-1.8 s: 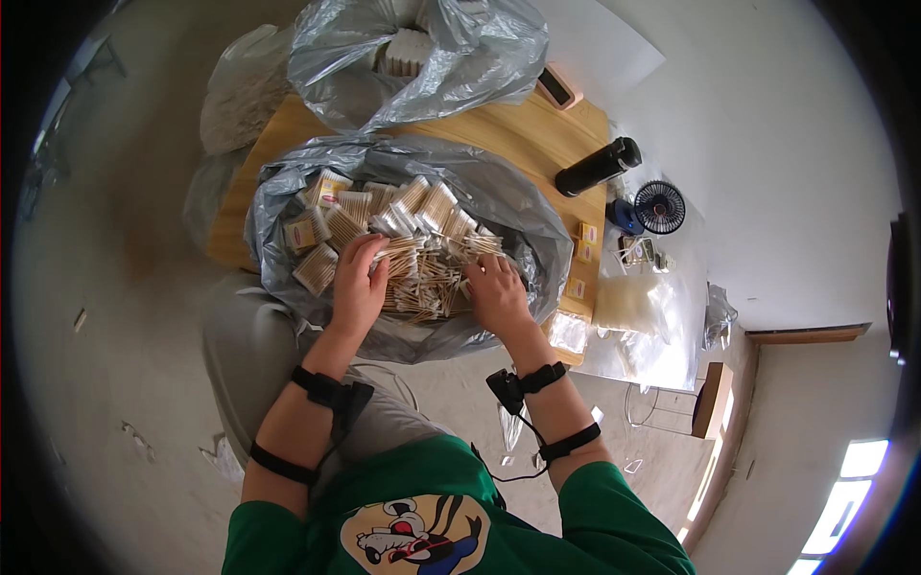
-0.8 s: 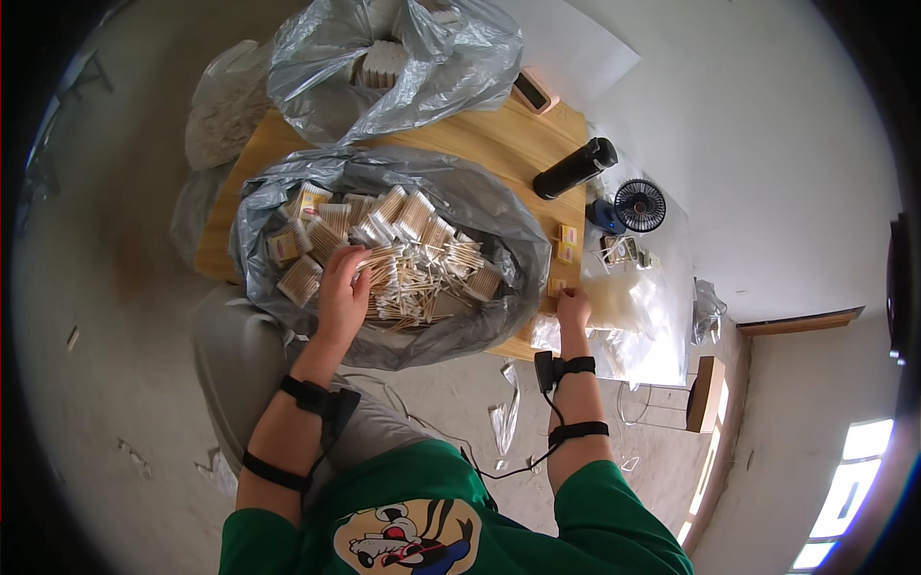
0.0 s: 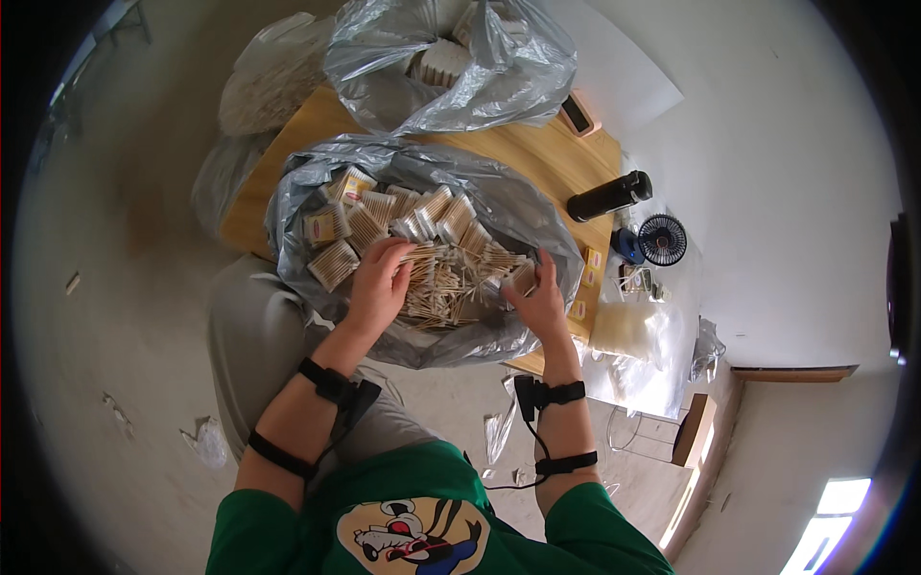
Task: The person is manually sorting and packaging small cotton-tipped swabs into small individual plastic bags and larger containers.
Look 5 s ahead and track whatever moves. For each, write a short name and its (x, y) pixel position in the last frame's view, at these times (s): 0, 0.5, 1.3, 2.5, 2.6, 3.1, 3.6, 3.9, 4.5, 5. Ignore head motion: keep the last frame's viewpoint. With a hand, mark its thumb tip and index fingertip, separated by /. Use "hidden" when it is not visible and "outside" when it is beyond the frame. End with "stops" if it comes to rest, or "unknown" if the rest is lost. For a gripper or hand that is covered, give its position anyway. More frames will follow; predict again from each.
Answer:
clear plastic swab packet: (521, 279) (457, 271) (448, 292) (471, 275) (464, 283) (448, 287) (448, 275) (460, 263) (523, 263) (434, 314)
left hand: (409, 262)/(411, 246) (433, 286)/(429, 287) (444, 306)/(438, 302) (438, 275)/(428, 274) (439, 277)/(437, 274) (441, 285)/(433, 280) (445, 287)/(436, 269) (451, 299)/(444, 276) (420, 271)/(417, 246) (443, 288)/(444, 283)
right hand: (505, 293)/(540, 250) (447, 286)/(477, 253) (451, 307)/(453, 285) (487, 294)/(490, 281) (482, 294)/(484, 278) (456, 281)/(460, 274) (470, 260)/(471, 262) (495, 236)/(495, 242) (565, 260)/(563, 263) (470, 295)/(474, 295)

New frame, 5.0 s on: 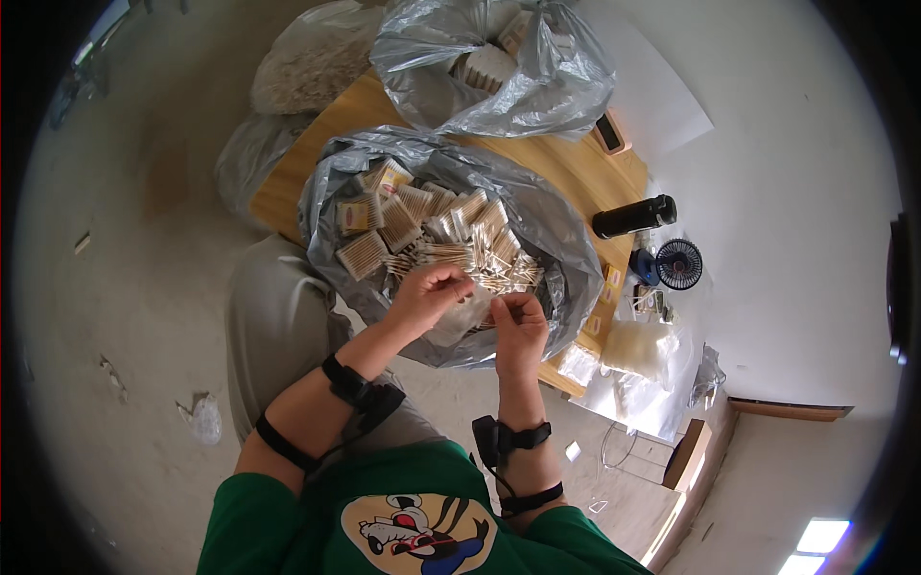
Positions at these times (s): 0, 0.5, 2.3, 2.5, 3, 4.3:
clear plastic swab packet: (460, 315) (456, 316) (585, 366) (585, 366) (585, 366) hidden
yellow paper label: hidden hidden (498, 315) (497, 314) (533, 315) (592, 326)
left hand: (471, 290)/(471, 286) (458, 275)/(461, 278) (441, 271)/(441, 267) (442, 269)/(442, 266) (434, 261)/(436, 256) (500, 332)/(526, 301)
right hand: (496, 300)/(500, 300) (482, 310)/(485, 310) (530, 334)/(541, 322) (491, 323)/(507, 306) (536, 319)/(546, 314) (538, 279)/(543, 255)

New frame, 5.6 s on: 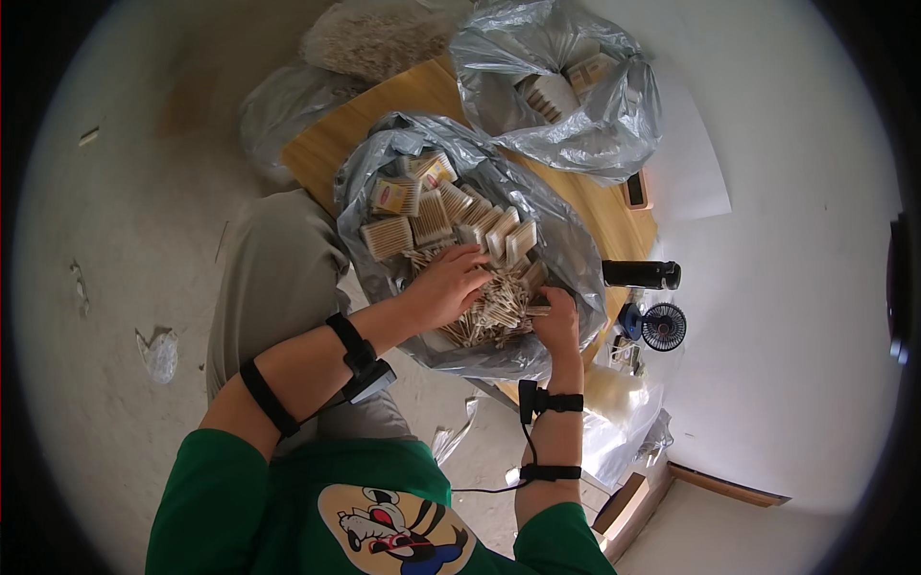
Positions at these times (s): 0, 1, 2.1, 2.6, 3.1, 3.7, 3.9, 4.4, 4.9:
clear plastic swab packet: (537, 308) (495, 301) (495, 306) (503, 298) (514, 297) (506, 295) (504, 296) (509, 306) (499, 296)
yellow paper label: hidden hidden hidden hidden (527, 301) (523, 309) (522, 311) (518, 318) (512, 297)
left hand: (475, 295)/(490, 277) (489, 307)/(480, 315) (484, 322)/(480, 316) (491, 315)/(486, 308) (498, 288)/(482, 278) (498, 299)/(497, 285) (496, 297)/(494, 285) (510, 286)/(503, 283) (485, 263)/(477, 264)
right hand: (544, 310)/(545, 288) (509, 308)/(523, 293) (499, 324)/(515, 309) (504, 315)/(523, 300) (521, 316)/(528, 307) (509, 297)/(510, 294) (511, 298)/(515, 296) (530, 291)/(525, 296) (536, 306)/(513, 300)

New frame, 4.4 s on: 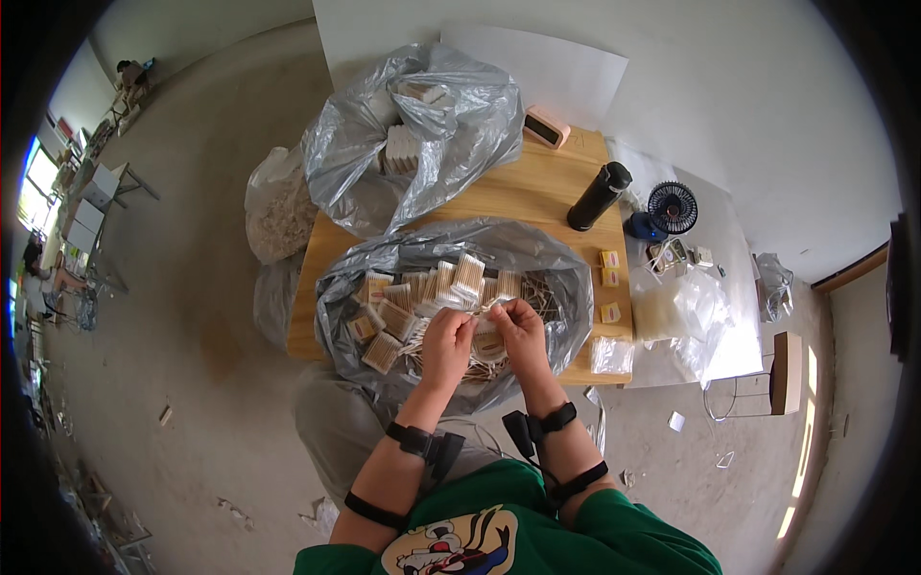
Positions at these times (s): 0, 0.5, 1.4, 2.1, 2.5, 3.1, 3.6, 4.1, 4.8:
clear plastic swab packet: (486, 333) (481, 329) (473, 342) (470, 332) (463, 332) (460, 327) (466, 349) (508, 351) (609, 352)
yellow paper label: (488, 342) (480, 327) (473, 350) (468, 333) (461, 332) (487, 328) (606, 312) stops
left hand: (473, 321)/(466, 324) (450, 318)/(447, 322) (456, 326)/(447, 340) (434, 318)/(426, 335) (434, 313)/(424, 327) (439, 307)/(428, 319) (444, 323)/(433, 336) (487, 323)/(477, 341) (451, 333)/(447, 348)
right hand: (495, 309)/(496, 315) (514, 313)/(499, 320) (490, 325)/(488, 334) (501, 297)/(506, 306) (509, 299)/(507, 302) (496, 332)/(496, 323) (611, 311)/(616, 312) (559, 337)/(561, 323) (596, 359)/(602, 351)

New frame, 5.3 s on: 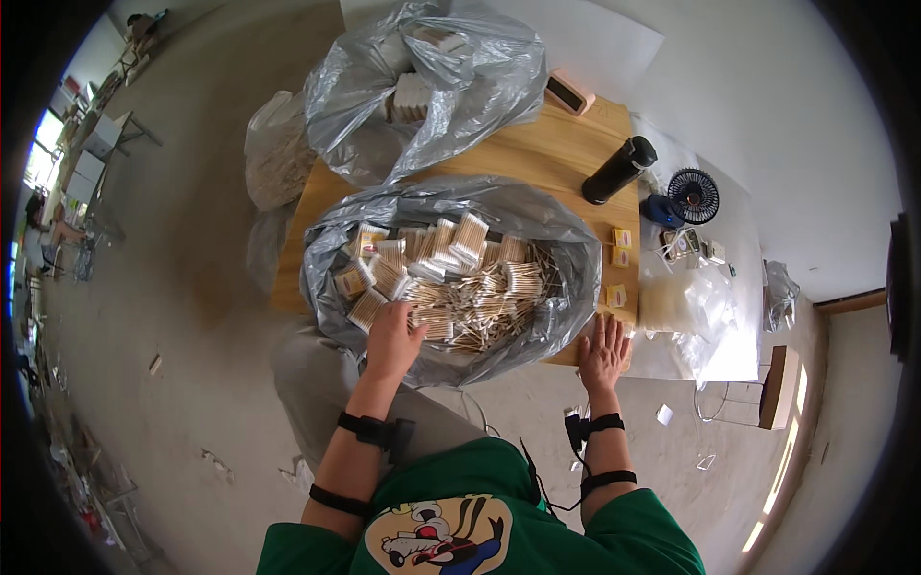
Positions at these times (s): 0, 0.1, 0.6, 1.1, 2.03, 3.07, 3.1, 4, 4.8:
clear plastic swab packet: hidden hidden hidden (465, 300) (498, 300) (470, 309) (469, 309) (474, 295) (465, 319)
left hand: (423, 327)/(411, 309) (430, 336)/(422, 308) (427, 329)/(429, 316) (447, 306)/(441, 299) (484, 310)/(482, 322) (473, 323)/(464, 328) (472, 323)/(463, 327) (448, 295)/(447, 294) (459, 308)/(459, 305)
right hand: (585, 339)/(603, 316) (585, 339)/(603, 316) (560, 324)/(560, 313) (476, 306)/(481, 288) (517, 283)/(510, 280) (497, 319)/(503, 298) (499, 317)/(506, 297) (502, 306)/(508, 294) (478, 301)/(476, 306)

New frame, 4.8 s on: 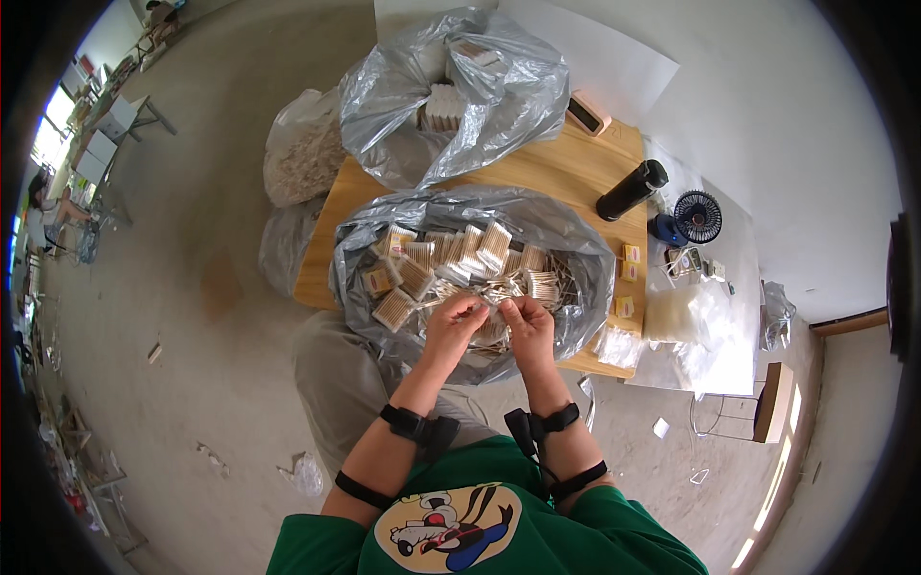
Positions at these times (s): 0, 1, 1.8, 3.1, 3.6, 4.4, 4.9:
clear plastic swab packet: (491, 319) (485, 312) (446, 313) (440, 311) (469, 312) (620, 344) (620, 344)
yellow paper label: hidden hidden hidden (593, 293) (622, 307) stops
left hand: (486, 308)/(485, 306) (465, 295)/(456, 305) (417, 288)/(407, 302) (410, 293)/(403, 305) (434, 292)/(433, 301) (526, 336)/(538, 310) (465, 333)/(482, 308)
right hand: (504, 303)/(501, 308) (506, 304)/(504, 300) (512, 298)/(513, 299) (596, 295)/(602, 294) (628, 304)/(640, 297) (641, 354)/(646, 345) (609, 333)/(617, 322)

